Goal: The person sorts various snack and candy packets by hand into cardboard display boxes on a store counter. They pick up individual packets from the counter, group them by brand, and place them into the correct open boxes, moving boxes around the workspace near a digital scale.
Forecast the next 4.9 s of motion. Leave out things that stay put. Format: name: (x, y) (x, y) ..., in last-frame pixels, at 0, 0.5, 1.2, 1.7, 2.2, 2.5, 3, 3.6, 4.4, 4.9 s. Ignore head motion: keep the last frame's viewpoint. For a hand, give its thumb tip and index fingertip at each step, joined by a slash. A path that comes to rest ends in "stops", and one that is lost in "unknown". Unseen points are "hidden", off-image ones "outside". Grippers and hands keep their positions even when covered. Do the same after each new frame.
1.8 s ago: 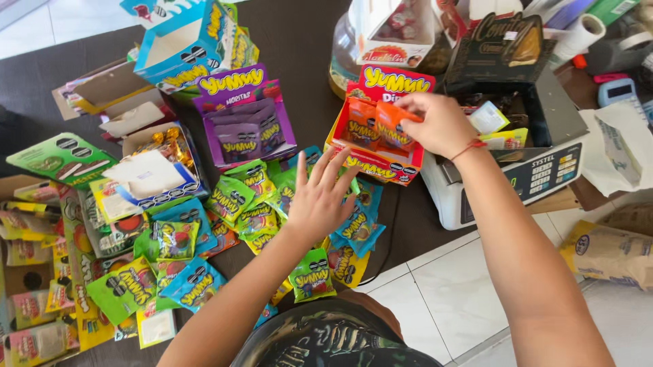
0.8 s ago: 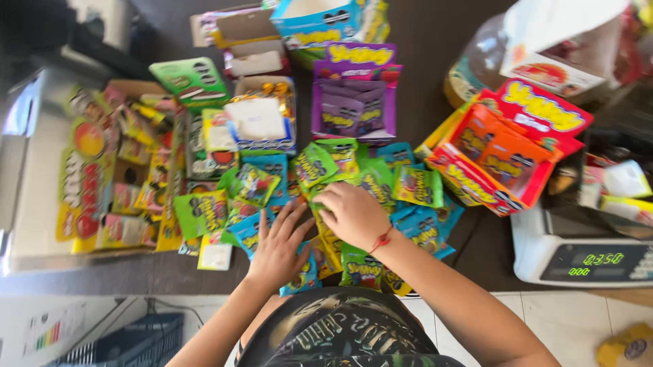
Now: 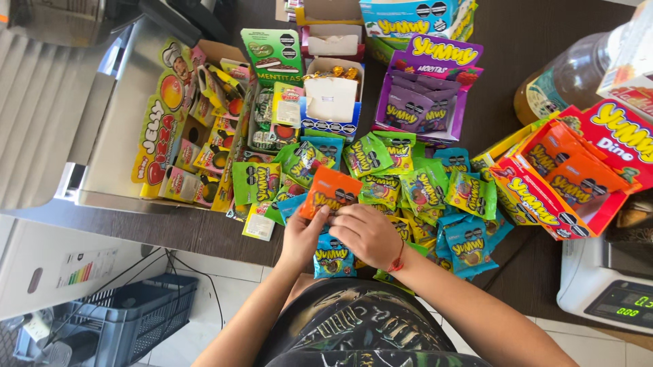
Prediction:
orange Yummy candy packet: (330, 195) (487, 163) (575, 188) stops
blue Yummy candy packet: (333, 258) (333, 258) (333, 258) (340, 255) (341, 237) stops
green Yummy candy packet: (256, 183) (256, 183) (256, 183) (256, 183) (255, 183) (296, 187) (282, 188) stops
green and yellow Yummy candy packet: (307, 163) (307, 163) (307, 163) (307, 163) (307, 163) (326, 158) hidden hidden hidden hidden
green and yellow Yummy candy packet: (471, 194) (471, 194) (471, 194) (471, 194) (471, 194) (471, 194) (471, 194) (471, 194) (454, 200) (446, 197)
pile of green, blue and yellow candy packets: (413, 194) (413, 194) (413, 194) (418, 195) (410, 196) (399, 196) (394, 191) (399, 195) (403, 194) (409, 198)
left hand: (324, 214)/(323, 203) (408, 232)/(411, 217) (405, 235)/(410, 224) (346, 252)/(347, 234) (324, 222)/(302, 186) (342, 222)/(345, 208) (337, 211)/(347, 188) (338, 192)/(350, 170) (385, 212)/(404, 193) (353, 166)/(366, 152)
right hand: (330, 229)/(328, 230) (500, 155)/(515, 139) (608, 187)/(613, 178) (391, 218)/(383, 213) (369, 222)/(364, 211) (327, 196)/(317, 179) (349, 179)/(342, 174) (401, 207)/(430, 177) (411, 211)/(405, 204) (440, 229)/(461, 209)

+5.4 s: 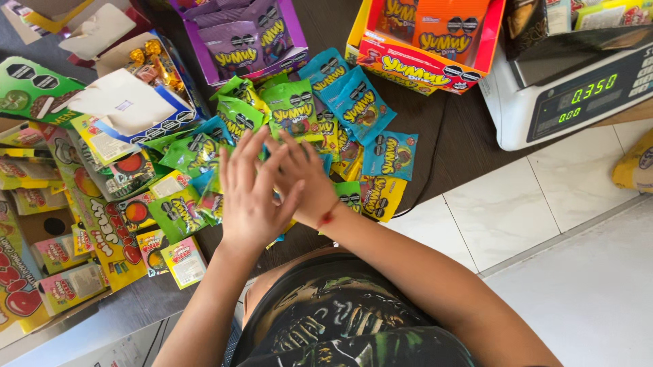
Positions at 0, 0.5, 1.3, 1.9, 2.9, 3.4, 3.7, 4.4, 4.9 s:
purple Yummy Moritas display box: (243, 39) (243, 39) (243, 39) (243, 39) (234, 6) (211, 22) (213, 36) (249, 44) outside
green and yellow Yummy candy packet: (281, 150) (225, 182) (225, 182) hidden hidden hidden hidden hidden hidden
pile of green, blue and yellow candy packets: (291, 153) (299, 155) (300, 153) (296, 159) (295, 175) (286, 176) stops
left hand: (302, 181)/(285, 147) (314, 175)/(304, 145) (318, 179)/(302, 147) (297, 122)/(278, 90) (271, 74)/(269, 54) (269, 68)/(277, 57) (293, 36)/(285, 19) outside outside
right hand: (265, 190)/(253, 161) (331, 148)/(336, 113) (343, 154)/(332, 127) (363, 144)/(371, 108) (326, 136)/(333, 102) (281, 102)/(298, 52) (275, 86)/(282, 34) (314, 34)/(296, 48) (301, 27)/(330, 22)

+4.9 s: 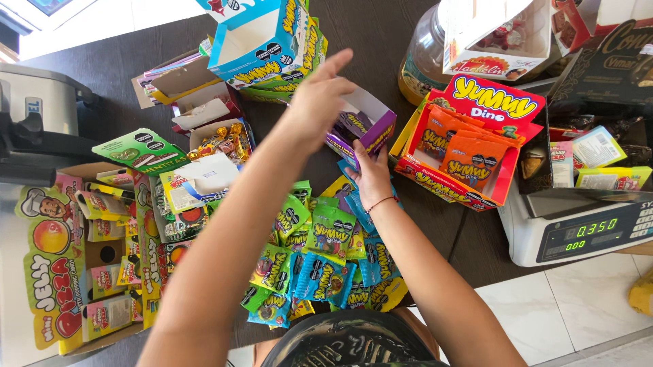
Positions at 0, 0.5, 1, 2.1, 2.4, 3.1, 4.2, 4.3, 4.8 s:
purple Yummy Moritas display box: (357, 122) (353, 106) (360, 82) stops
stack of blue and green Yummy display boxes: (263, 46) (263, 46) (263, 46) (266, 32) (238, 2) (530, 181) (627, 86) (624, 82) (636, 94)
left hand: (345, 93)/(356, 63) (335, 123)/(339, 117) (363, 116)/(364, 88) (255, 71)/(258, 63) (221, 67)/(220, 66) (539, 273)/(552, 290) outside outside (490, 215)/(494, 154)
right hand: (359, 144)/(378, 136) (385, 128)/(400, 112) (342, 181)/(353, 154) (286, 82)/(298, 86) (279, 52)/(291, 49) (593, 246)/(590, 232) outside outside (509, 234)/(549, 189)

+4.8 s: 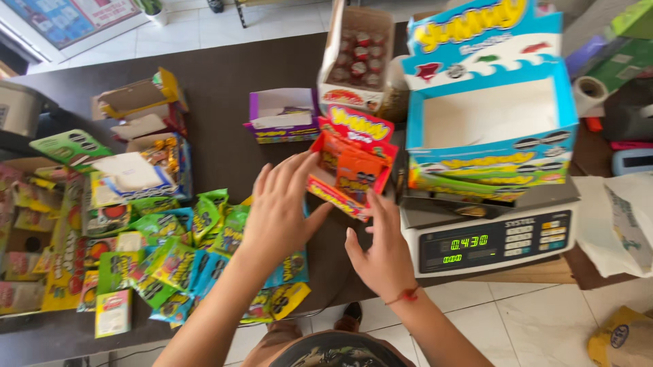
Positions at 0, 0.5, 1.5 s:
red Yummy Dino display box: (350, 163) (351, 167) (254, 217)
yellow Yummy display box: hidden (322, 185) (351, 168)
left hand: (329, 210)/(316, 155) (256, 261)/(254, 224) (201, 236)/(190, 210)
right hand: (350, 230)/(371, 189) (336, 213)/(338, 213) (245, 245)/(234, 209)

